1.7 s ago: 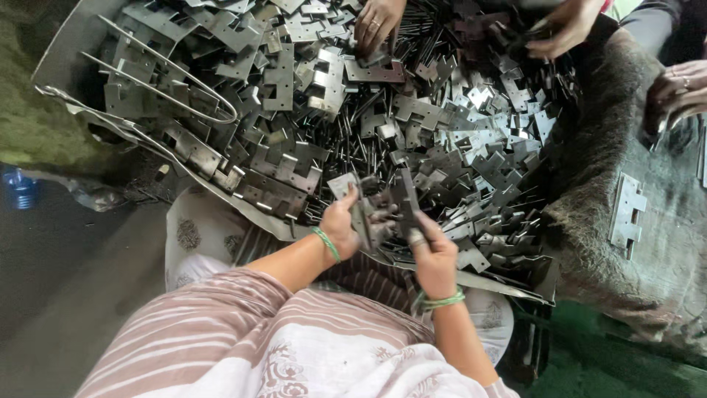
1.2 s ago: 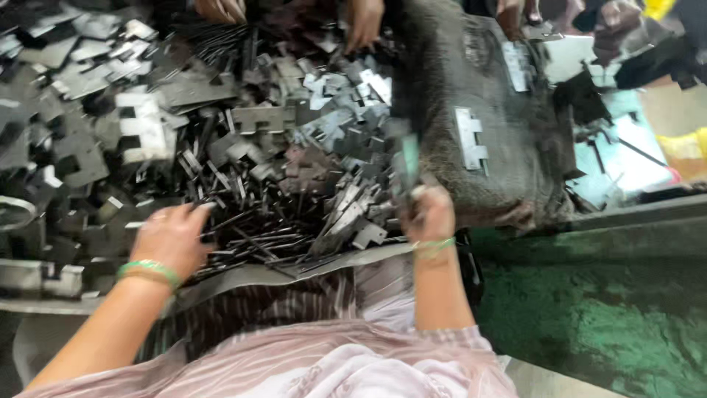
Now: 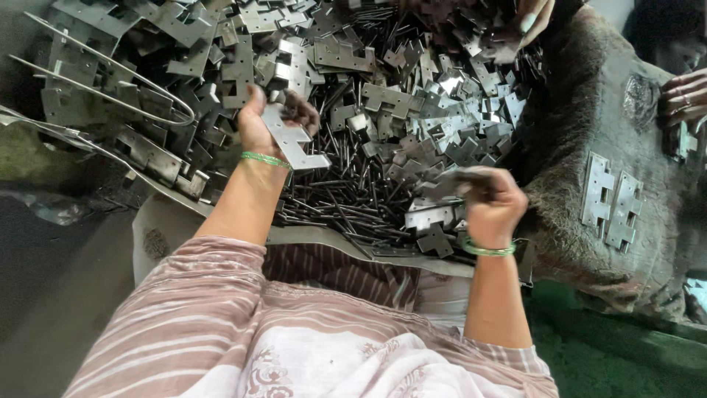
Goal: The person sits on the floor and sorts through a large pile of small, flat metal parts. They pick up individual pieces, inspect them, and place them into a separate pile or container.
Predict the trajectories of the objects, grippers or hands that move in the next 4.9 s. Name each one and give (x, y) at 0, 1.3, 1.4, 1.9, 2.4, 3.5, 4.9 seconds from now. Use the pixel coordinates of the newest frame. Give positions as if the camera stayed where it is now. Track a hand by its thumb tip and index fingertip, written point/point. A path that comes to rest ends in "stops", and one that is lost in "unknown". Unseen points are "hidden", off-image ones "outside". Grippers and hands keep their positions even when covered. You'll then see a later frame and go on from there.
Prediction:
steel hinge leaf: (292, 138) (341, 198) (356, 209) (431, 224) (442, 222) (650, 218) (650, 218)
narrow steel hinge leaf: (447, 185) (407, 176) (365, 208) (436, 226) (448, 225) (658, 220) (658, 220)
steel hinge leaf: hidden (235, 193) (235, 193) (249, 194) (259, 155) (261, 230) (343, 224)
narrow steel hinge leaf: hidden hidden hidden hidden hidden (407, 152) (356, 236)
left hand: (248, 71)/(286, 86) (352, 182)/(368, 178) (358, 177)/(383, 193) (250, 198)/(264, 179) (229, 142)/(246, 134) (254, 233)/(273, 234) (354, 195)/(358, 206)
right hand: (471, 186)/(471, 173) (401, 194)/(415, 160) (369, 215)/(373, 175) (444, 242)/(440, 214) (456, 236)/(462, 207) (405, 174)/(397, 149) (360, 249)/(362, 224)

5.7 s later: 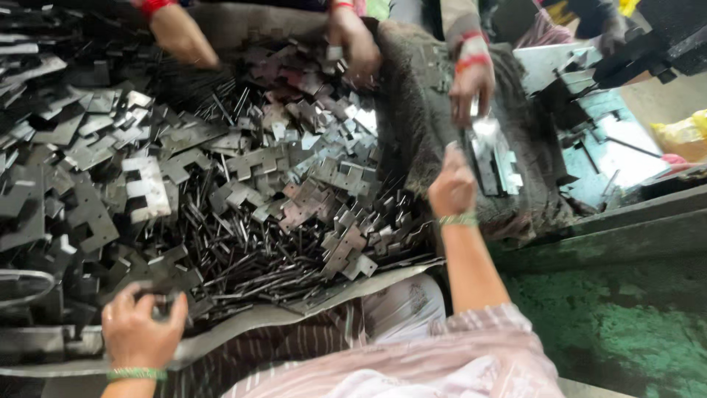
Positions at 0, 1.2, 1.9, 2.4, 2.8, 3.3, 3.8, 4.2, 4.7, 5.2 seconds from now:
steel hinge leaf: (462, 157) (452, 173) hidden hidden hidden hidden hidden hidden hidden hidden
narrow steel hinge leaf: (466, 159) (457, 172) hidden hidden hidden hidden hidden hidden hidden hidden
steel hinge leaf: (155, 302) (53, 317) (23, 340) (15, 343) outside (108, 334) (145, 298) (292, 227) (441, 149) (437, 166)
narrow steel hinge leaf: hidden (312, 184) (335, 159) hidden hidden hidden hidden hidden hidden hidden
narrow steel hinge leaf: hidden hidden hidden hidden (183, 283) (139, 270) (156, 296) (299, 226) (448, 149) (443, 166)
steel hinge leaf: hidden hidden hidden hidden hidden hidden hidden (186, 264) (237, 287) (231, 289)
left hand: (182, 298)/(159, 298) (114, 277)/(137, 259) (96, 281)/(113, 264) (104, 288)/(121, 264) (95, 303)/(118, 270) (210, 273)/(223, 259) (218, 276)/(234, 260) (231, 274)/(234, 268) (235, 298)/(236, 291) (244, 297)/(247, 280)
right hand: (451, 168)/(455, 142) (314, 201)/(313, 176) (352, 146)/(345, 141) (232, 246)/(208, 236) (250, 250)/(236, 242) (230, 236)/(221, 221) (239, 291)/(209, 263) (324, 237)/(313, 220) (422, 164)/(425, 143) (343, 181)/(337, 166)

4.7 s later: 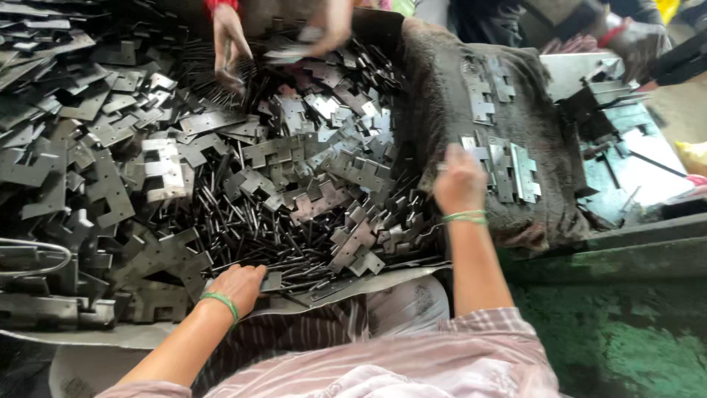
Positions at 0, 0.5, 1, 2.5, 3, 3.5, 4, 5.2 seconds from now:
steel hinge leaf: (473, 160) (468, 178) (468, 178) (468, 178) (468, 178) (468, 178) (468, 178) hidden
narrow steel hinge leaf: (479, 160) (474, 179) (474, 179) (474, 179) (474, 179) (474, 179) hidden hidden
steel hinge leaf: (263, 281) (258, 283) (117, 288) (473, 143) (467, 172) (467, 172) hidden hidden
narrow steel hinge leaf: hidden hidden (306, 262) (477, 145) (475, 172) (475, 172) hidden hidden
steel hinge leaf: hidden hidden hidden (136, 239) (270, 245) (272, 224) (157, 179) (555, 167)
narrow steel hinge leaf: hidden hidden hidden hidden (353, 198) (378, 178) (392, 219) (564, 172)
left hand: (257, 289)/(257, 282) (265, 288)/(269, 272) (252, 251)/(250, 230) (98, 225)/(122, 202) (273, 245)/(286, 218) (283, 231)/(284, 228) (189, 177)/(198, 180) (209, 278)/(208, 237)
right hand: (450, 172)/(455, 151) (369, 183)/(364, 169) (368, 216)/(368, 196) (472, 155)/(473, 134) (349, 231)/(338, 227) (380, 187)/(376, 171) (402, 207)/(386, 192) (545, 187)/(566, 166)

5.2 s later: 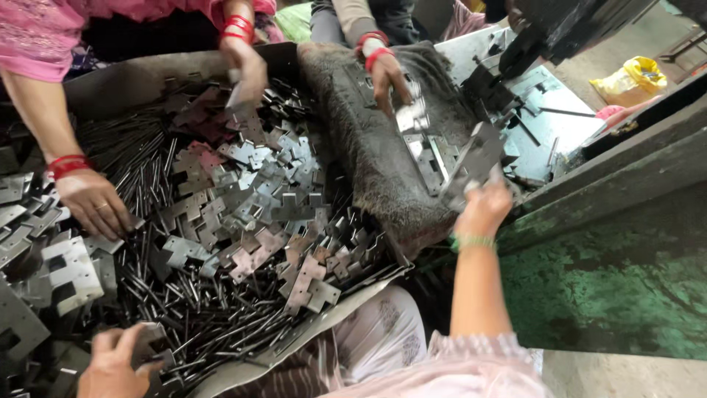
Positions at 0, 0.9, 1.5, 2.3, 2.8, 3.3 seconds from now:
steel hinge leaf: (471, 166) (417, 194) (417, 194) hidden hidden hidden
narrow steel hinge leaf: (479, 169) (420, 191) hidden hidden hidden hidden
steel hinge leaf: (149, 345) (172, 366) (170, 373) (98, 377) (123, 385) (123, 382)
steel hinge pin: hidden hidden hidden (131, 367) (145, 382) (150, 379)
narrow steel hinge leaf: hidden hidden (294, 241) (305, 227) (270, 281) hidden
left hand: (158, 370)/(146, 326) (163, 373)/(168, 351) (169, 372)/(175, 360) (97, 351)/(109, 340) (137, 356)/(143, 343) (138, 352)/(148, 336)
right hand: (470, 184)/(482, 160) (295, 292)/(273, 269) (301, 289)/(286, 278) (329, 229)/(325, 223) (281, 286)/(285, 244) (314, 259)/(305, 241)

